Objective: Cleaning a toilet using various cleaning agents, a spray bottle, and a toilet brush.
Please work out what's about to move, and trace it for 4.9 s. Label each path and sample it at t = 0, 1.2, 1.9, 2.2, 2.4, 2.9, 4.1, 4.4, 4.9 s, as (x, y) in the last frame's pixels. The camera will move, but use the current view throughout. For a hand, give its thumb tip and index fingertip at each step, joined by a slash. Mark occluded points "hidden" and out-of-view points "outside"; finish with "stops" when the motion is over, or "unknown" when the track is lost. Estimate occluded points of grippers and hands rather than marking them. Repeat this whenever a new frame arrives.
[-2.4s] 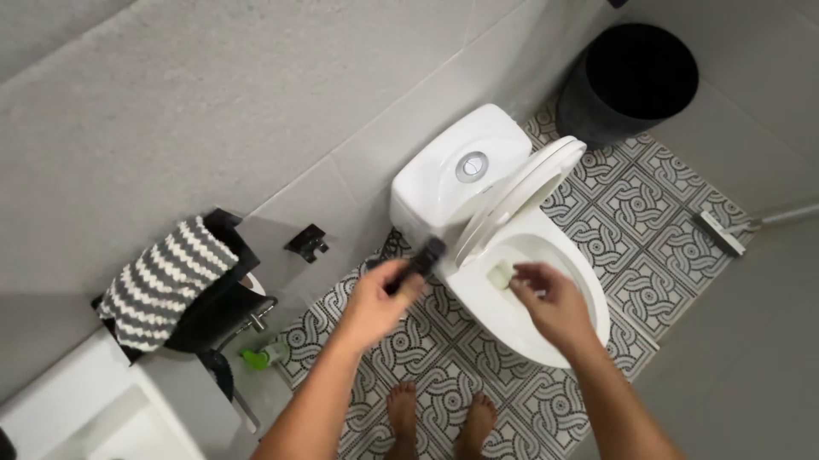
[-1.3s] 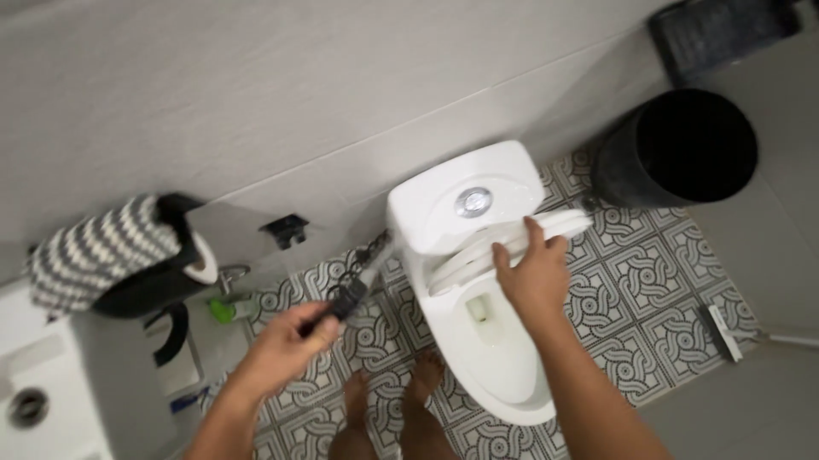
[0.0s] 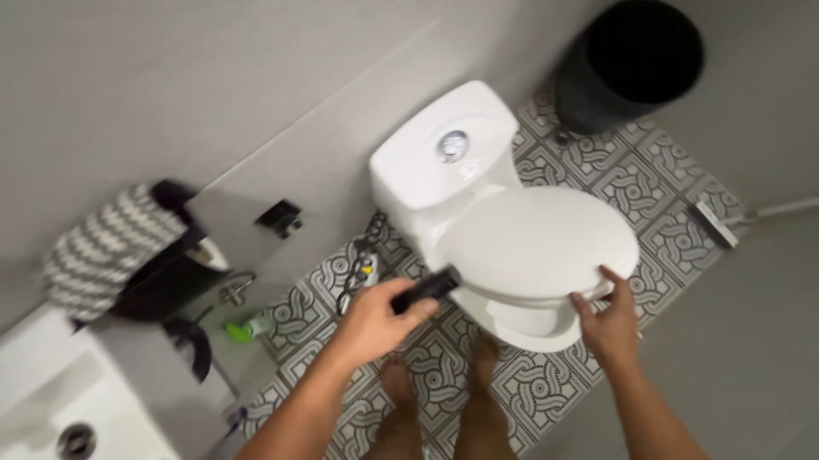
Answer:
black handheld bidet sprayer: (420, 293) (557, 156) (570, 128) (623, 187) (632, 187) (623, 206) (459, 379) (446, 380) (412, 374)
white toilet lid: (537, 240) (484, 287) (475, 292) (490, 290) (456, 297) (495, 287) (531, 256) (532, 255) (526, 266)
white toilet seat: (535, 256) (495, 293) (484, 296) (500, 294) (466, 302) (505, 292) hidden hidden hidden
left hand: (438, 315)/(427, 302) (579, 162)/(534, 167) (593, 132)/(548, 154) (645, 181)/(607, 204) (653, 187)/(620, 206) (645, 203)/(604, 224) (465, 387)/(463, 371) (450, 390)/(454, 376) (428, 385)/(429, 370)
right hand: (573, 297)/(606, 271) (510, 378)/(510, 363) (497, 375)/(497, 372) (517, 366)/(533, 333) (484, 379)/(477, 375) (521, 369)/(521, 357) (586, 311)/(592, 305) (594, 312)/(597, 307) (585, 328)/(591, 327)

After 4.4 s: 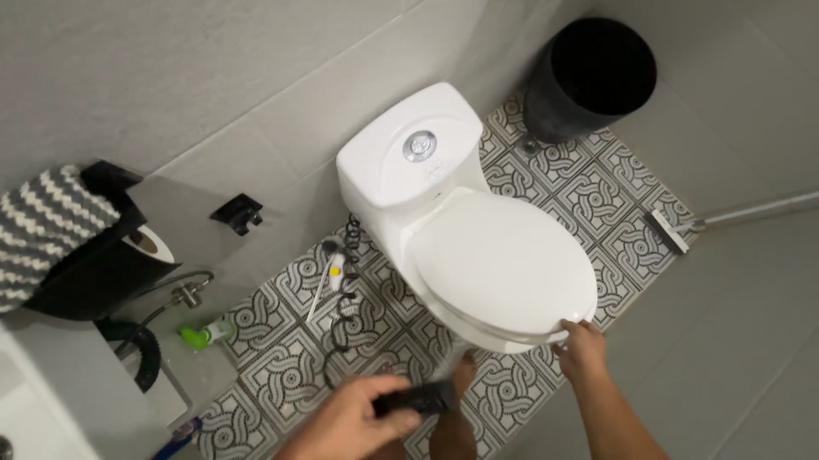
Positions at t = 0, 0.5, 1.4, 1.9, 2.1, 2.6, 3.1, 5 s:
black handheld bidet sprayer: (407, 400) (373, 394) (494, 379) (483, 373) (494, 334) (435, 354) (454, 375) (397, 432)
white toilet lid: (502, 264) (496, 274) (459, 177) (458, 185) stops
white toilet seat: hidden hidden (514, 288) (514, 288) (514, 288) (514, 288) (514, 288) (494, 279)
left hand: (410, 412)/(416, 396) (389, 407)/(391, 389) (511, 406)/(479, 358) (507, 388)/(470, 353) (516, 355)/(489, 331) (448, 364)/(427, 342) (468, 386)/(448, 364) outside/(395, 435)
right hand: (564, 321)/(568, 316) (556, 338)/(562, 336) (492, 124)/(486, 142) (522, 165)/(507, 168) (558, 228)/(547, 232) (562, 377)/(553, 385) (537, 395)/(532, 405) (571, 331)/(571, 331)

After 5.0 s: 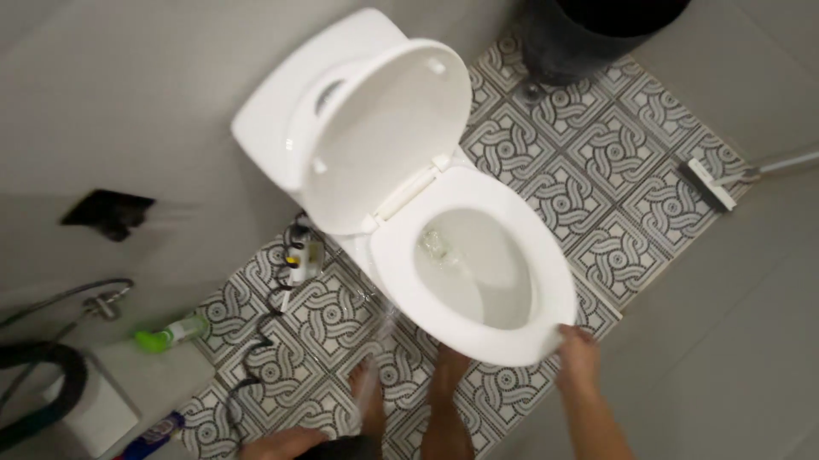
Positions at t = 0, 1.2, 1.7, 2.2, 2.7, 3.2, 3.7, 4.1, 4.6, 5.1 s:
black handheld bidet sprayer: (335, 451) (346, 439) (404, 423) (339, 454) (326, 375) (321, 350) (315, 365) (320, 368) (315, 382) (323, 384)
white toilet seat: (473, 266) (417, 155) (448, 157) stops
left hand: outside/(333, 454) outside/(359, 443) (414, 454)/(409, 410) outside/(334, 436) (323, 397)/(322, 371) (320, 373)/(317, 356) (316, 380)/(311, 356) (318, 390)/(315, 373) (309, 404)/(309, 380) (318, 401)/(316, 380)
right hand: (563, 327)/(564, 326) (404, 118)/(416, 120) (458, 161)/(466, 142) (514, 455)/(514, 449) outside/(439, 453) (376, 441)/(371, 428) (377, 444)/(373, 433) (368, 444)/(366, 431) stops

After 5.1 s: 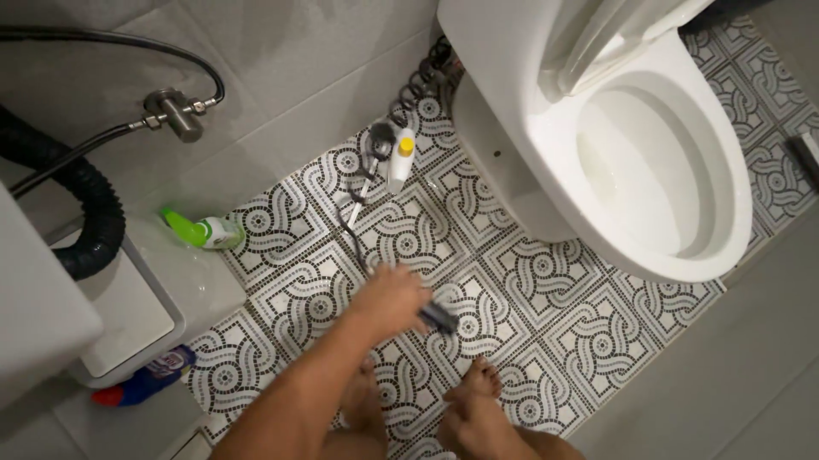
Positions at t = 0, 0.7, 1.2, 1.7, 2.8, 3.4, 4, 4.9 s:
black handheld bidet sprayer: (427, 312) (503, 380) (587, 414) outside (657, 98) (637, 77) (631, 69) (639, 66)
left hand: (422, 332)/(415, 306) (508, 406)/(494, 372) (598, 443)/(568, 402) outside (664, 98)/(651, 105) (647, 74)/(628, 88) (640, 65)/(625, 77) (653, 62)/(628, 80)
right hand: (454, 412)/(451, 399) outside/(432, 456) (571, 444)/(554, 436) (700, 430)/(655, 399) (621, 272)/(621, 274) (616, 276)/(618, 277) (620, 276)/(623, 276) (623, 276)/(625, 277)

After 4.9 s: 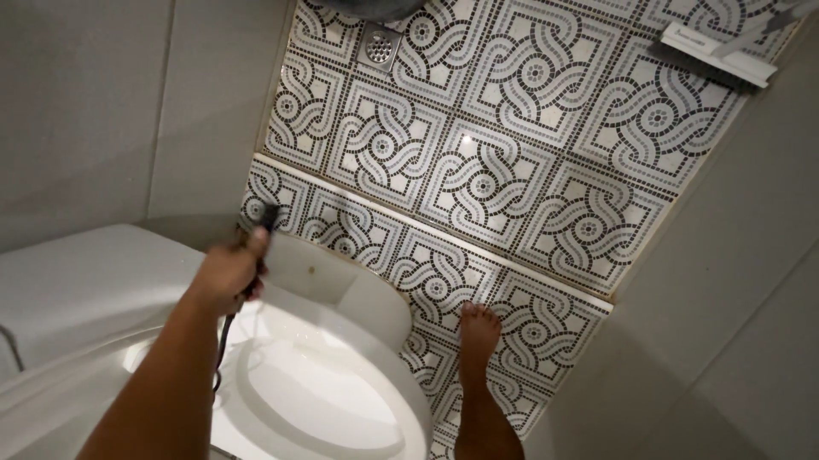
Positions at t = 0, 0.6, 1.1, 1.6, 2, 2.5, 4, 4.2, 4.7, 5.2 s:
black handheld bidet sprayer: (256, 245) (285, 307) (268, 396) outside outside outside outside outside stops
white cleaner bottle: (214, 391) (214, 391) (214, 391) (214, 391) (214, 391) (214, 391) (214, 391) (214, 391) (249, 348) outside
yellow bottle cap: (200, 406) (200, 406) (200, 406) (200, 406) (200, 406) (200, 406) (200, 406) (200, 406) (187, 431) outside
left hand: (263, 233)/(267, 251) (311, 269)/(311, 295) (332, 310)/(332, 313) outside outside outside outside outside (276, 435)/(276, 438) outside
right hand: (472, 311)/(474, 311) (471, 312)/(472, 310) (490, 415)/(482, 404) outside/(474, 452) outside outside outside outside/(226, 437) (256, 351)/(262, 338) outside/(172, 454)

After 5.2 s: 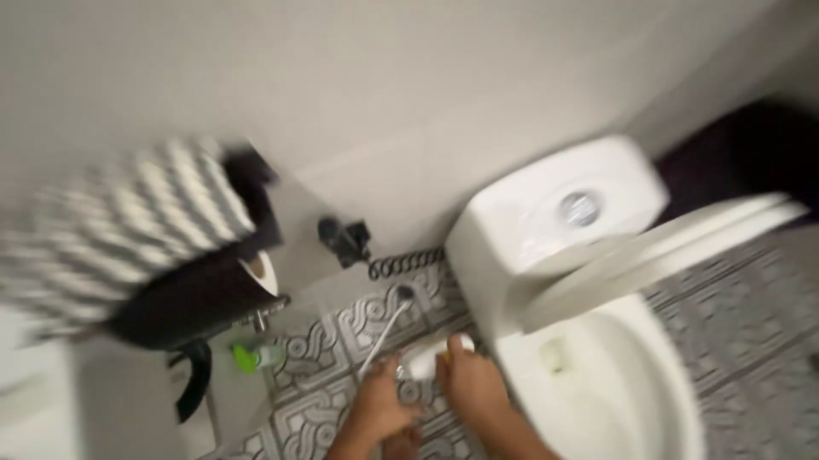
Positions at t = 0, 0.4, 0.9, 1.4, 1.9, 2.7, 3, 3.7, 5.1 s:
white cleaner bottle: (429, 360) outside hidden hidden outside (610, 257) (571, 171) (592, 125) (552, 100)
yellow bottle cap: (447, 356) (560, 418) hidden hidden outside outside outside outside outside
left hand: (419, 404)/(396, 351) outside unknown
right hand: (439, 358)/(453, 350) outside unknown

